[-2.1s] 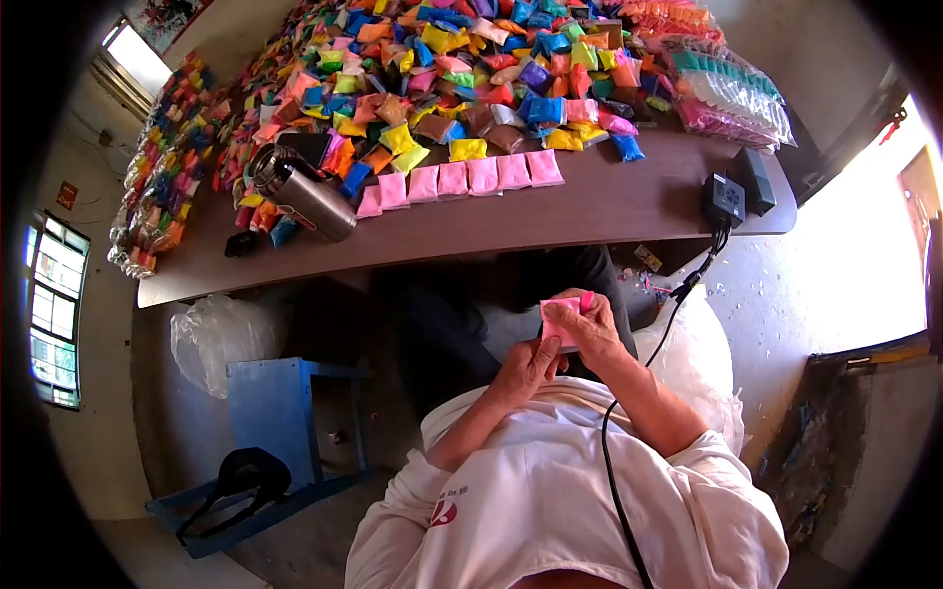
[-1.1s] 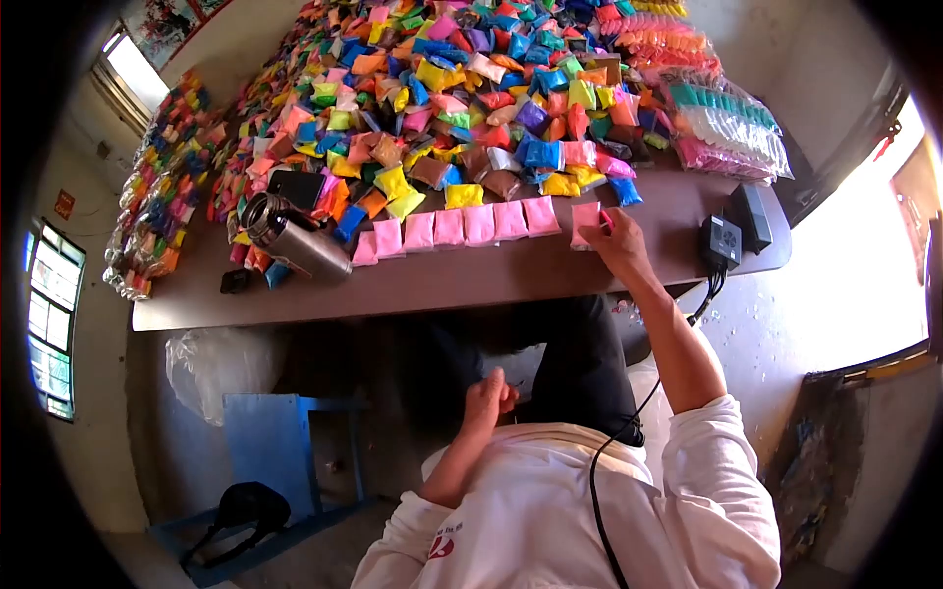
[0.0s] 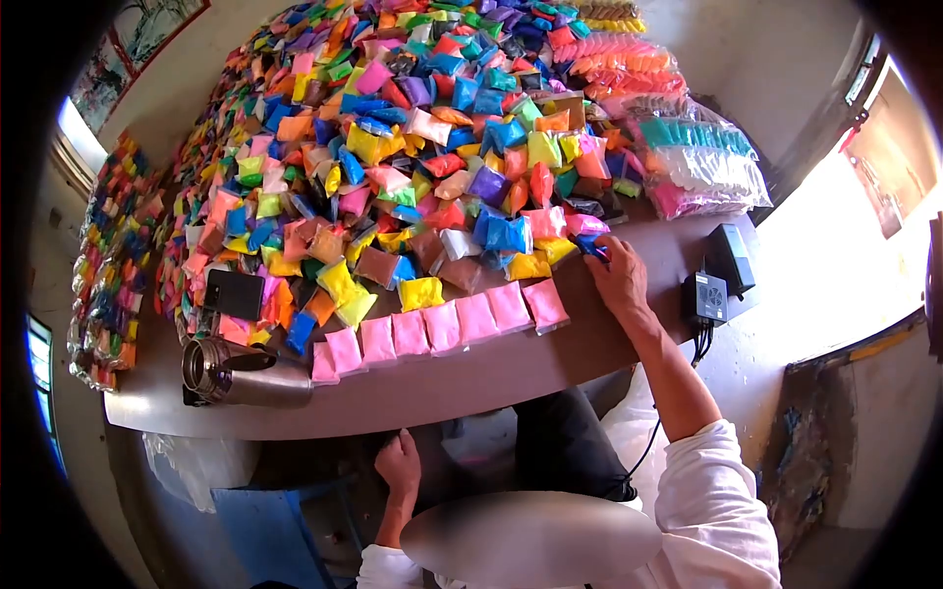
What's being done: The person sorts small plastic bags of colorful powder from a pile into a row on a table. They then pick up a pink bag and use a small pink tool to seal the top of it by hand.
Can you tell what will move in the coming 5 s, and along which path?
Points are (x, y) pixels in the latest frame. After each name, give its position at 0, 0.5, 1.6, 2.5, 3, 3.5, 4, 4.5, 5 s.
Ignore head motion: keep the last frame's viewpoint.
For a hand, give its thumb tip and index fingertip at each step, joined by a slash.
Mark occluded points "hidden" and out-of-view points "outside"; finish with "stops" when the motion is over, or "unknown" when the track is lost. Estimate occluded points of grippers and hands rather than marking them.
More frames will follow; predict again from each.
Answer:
small pink tool: (601, 250) (610, 242) hidden hidden hidden hidden hidden (371, 163) (380, 173)
magenta powder bag: (354, 202) (354, 202) (354, 202) (354, 202) (354, 202) (354, 202) (340, 209) (330, 194) (342, 202)
left hand: (403, 432)/(405, 442) (374, 426)/(372, 424) (384, 410)/(368, 400) (370, 409)/(360, 403) (370, 409)/(359, 406) (376, 410)/(362, 403) (378, 413)/(366, 406) stops
right hand: (591, 259)/(599, 242) (594, 238)/(601, 236) (385, 197)/(385, 165) (386, 133)/(384, 109) (423, 122)/(421, 87) (322, 281)/(304, 258) (357, 221)/(346, 203) (351, 181)/(356, 189) (369, 183)/(373, 169)

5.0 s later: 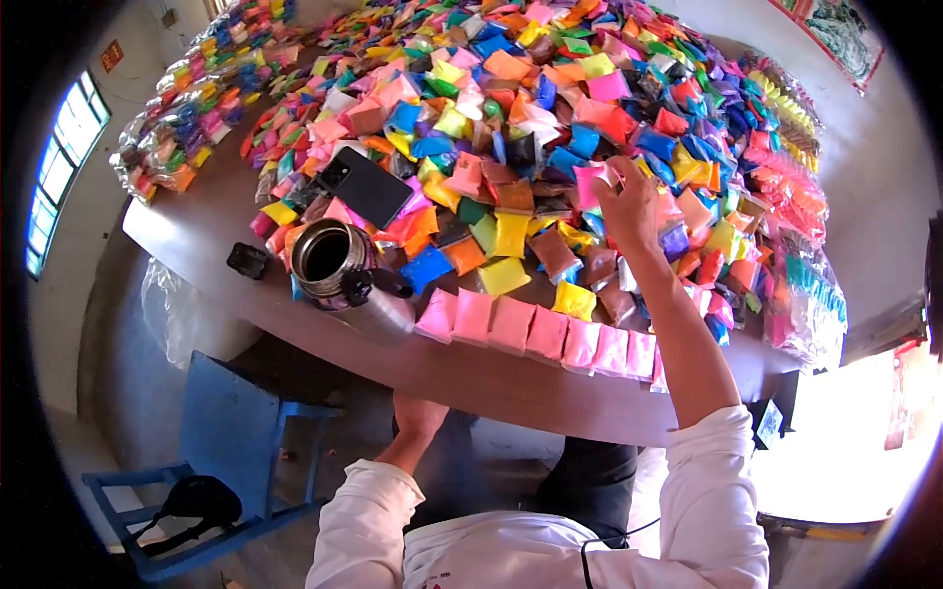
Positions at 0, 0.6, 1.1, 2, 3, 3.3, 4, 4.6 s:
light pink powder bag: hidden hidden hidden (539, 103) (525, 136) (563, 217) (602, 468) (582, 532)
small pink tool: (613, 175) hidden hidden hidden (569, 132) (623, 214) (642, 467) (623, 539)
magenta powder bag: (589, 184) (577, 209) stops
left hand: (451, 386)/(435, 370) (441, 381)/(431, 373) (439, 380)/(432, 376) (445, 377)/(435, 367) (440, 387)/(429, 383) (436, 394)/(426, 394) (539, 461)/(544, 488) (567, 527)/(564, 528)
right hand: (598, 178)/(606, 166) (498, 211)/(496, 182) (545, 151)/(545, 122) (535, 123)/(544, 122) (541, 134)/(547, 145) (583, 214)/(582, 211) (617, 466)/(610, 471) (598, 542)/(590, 540)

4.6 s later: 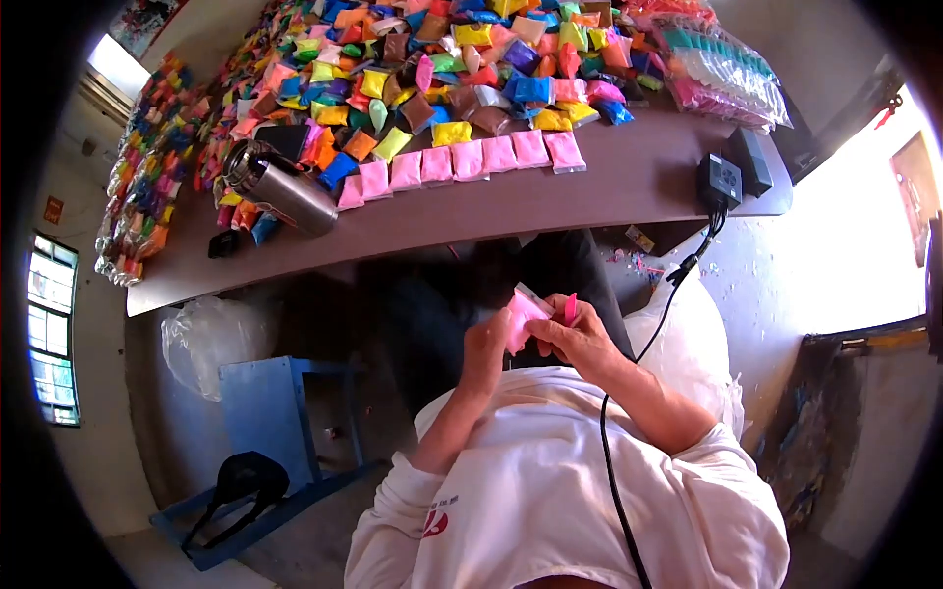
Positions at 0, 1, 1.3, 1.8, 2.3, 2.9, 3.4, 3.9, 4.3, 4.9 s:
light pink powder bag: (525, 317) (529, 326) (526, 326) (540, 333) (540, 334) (543, 330) (537, 328) stops
small pink tool: (570, 309) (591, 311) (591, 307) (601, 311) (603, 311) (596, 313) (656, 276) (580, 316) (586, 349) (603, 314)
left hand: (504, 314)/(520, 331) (517, 317)/(532, 331) (529, 319)/(539, 330) (541, 329)/(546, 338) (537, 328)/(545, 345) (540, 324)/(549, 339) (536, 324)/(543, 343) (531, 320)/(543, 336) (519, 320)/(551, 331) (539, 337)/(553, 338)
right hand: (537, 315)/(535, 322) (555, 323)/(551, 329) (557, 317)/(555, 323) (570, 322)/(566, 327) (569, 322)/(568, 328) (579, 310)/(570, 323) (634, 272)/(623, 281) (550, 327)/(546, 331) (554, 337)/(559, 323) (567, 315)/(560, 311)

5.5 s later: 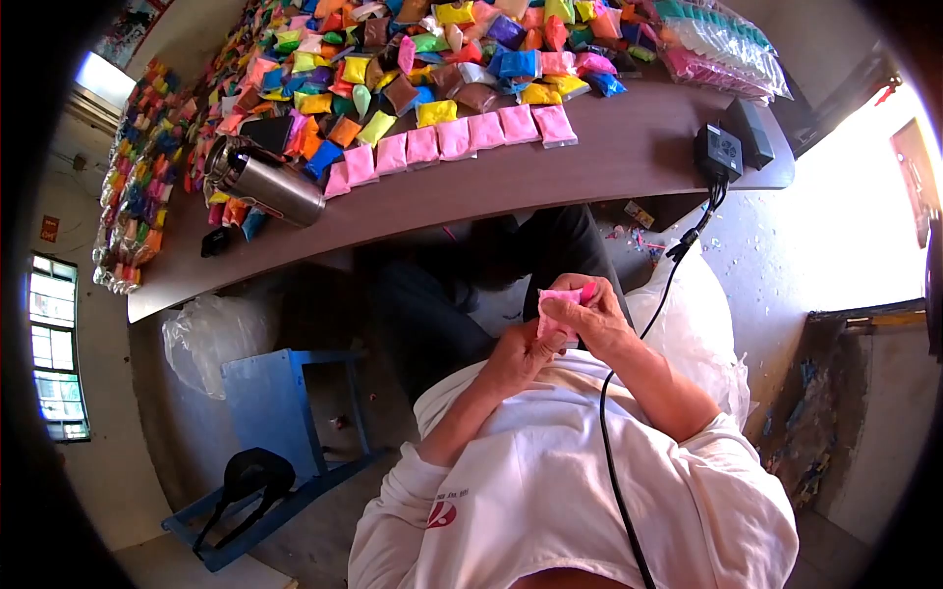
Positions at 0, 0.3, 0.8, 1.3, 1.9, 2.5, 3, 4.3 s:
small pink tool: (588, 293) (582, 292) (582, 290) (582, 289) (574, 292) (580, 298) (568, 295) (577, 285)

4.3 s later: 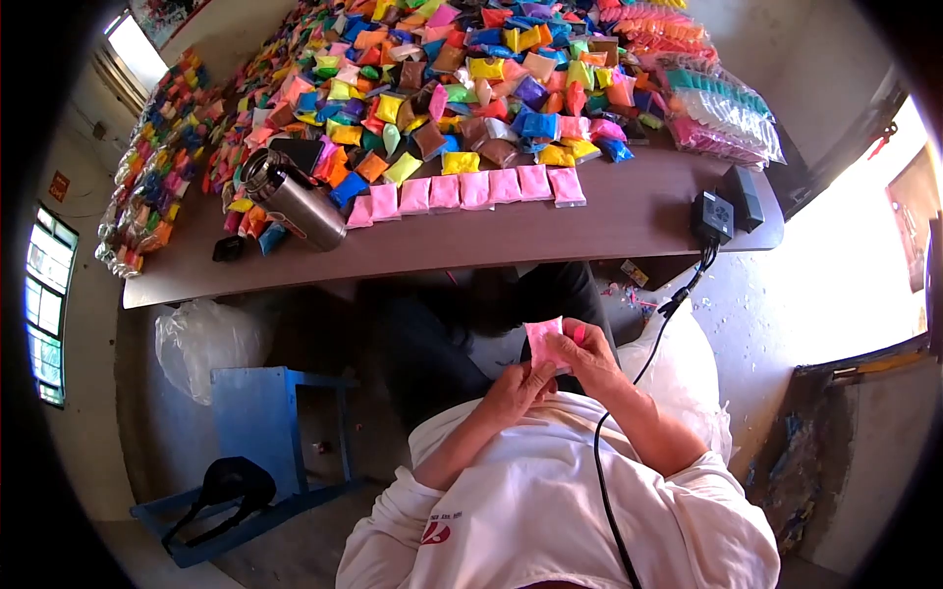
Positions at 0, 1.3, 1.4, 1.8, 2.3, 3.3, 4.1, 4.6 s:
light pink powder bag: (547, 343) (520, 249) (517, 248) (513, 249) (520, 256) (518, 256) (519, 264) (526, 261)
small pink tool: (578, 333) hidden hidden hidden (542, 234) (533, 244) hidden hidden
left hand: (548, 365)/(551, 388) (517, 255)/(524, 291) (516, 255)/(519, 290) (513, 248)/(522, 280) (513, 255)/(524, 290) (519, 256)/(530, 288) (520, 269)/(530, 306) (528, 266)/(532, 300)
right hand: (555, 335)/(545, 340) (539, 231)/(542, 224) (528, 238)/(532, 232) (533, 242)/(539, 239) (555, 231)/(563, 230) (540, 241)/(549, 240) (518, 241)/(533, 238) (514, 234)/(530, 238)

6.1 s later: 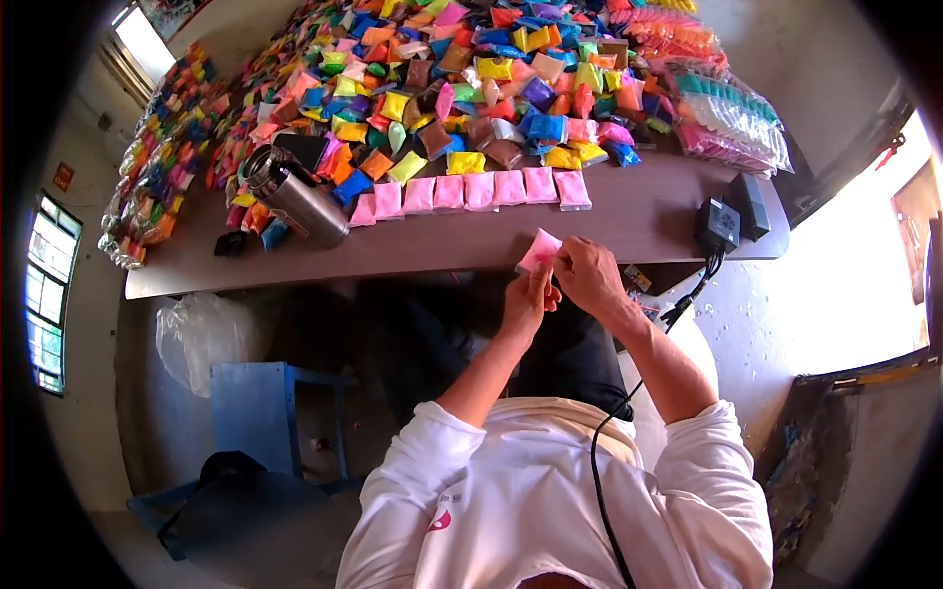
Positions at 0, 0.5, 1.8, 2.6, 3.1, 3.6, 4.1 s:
light pink powder bag: (539, 252) (541, 248) (541, 251) (545, 256) (562, 256) (603, 185) (595, 177)
small pink tool: hidden (561, 240) hidden hidden (576, 247) (616, 174) (611, 179)
left hand: (543, 260)/(552, 290) (550, 251)/(555, 282) (544, 264)/(559, 294) (548, 274)/(550, 297) (571, 285)/(560, 303) (489, 317)/(492, 337) (501, 325)/(504, 338)
right hand: (564, 257)/(568, 258) (570, 241)/(577, 244) (568, 248)/(575, 252) (546, 244)/(571, 245) (561, 253)/(575, 241) (606, 177)/(607, 183) (595, 179)/(603, 165)

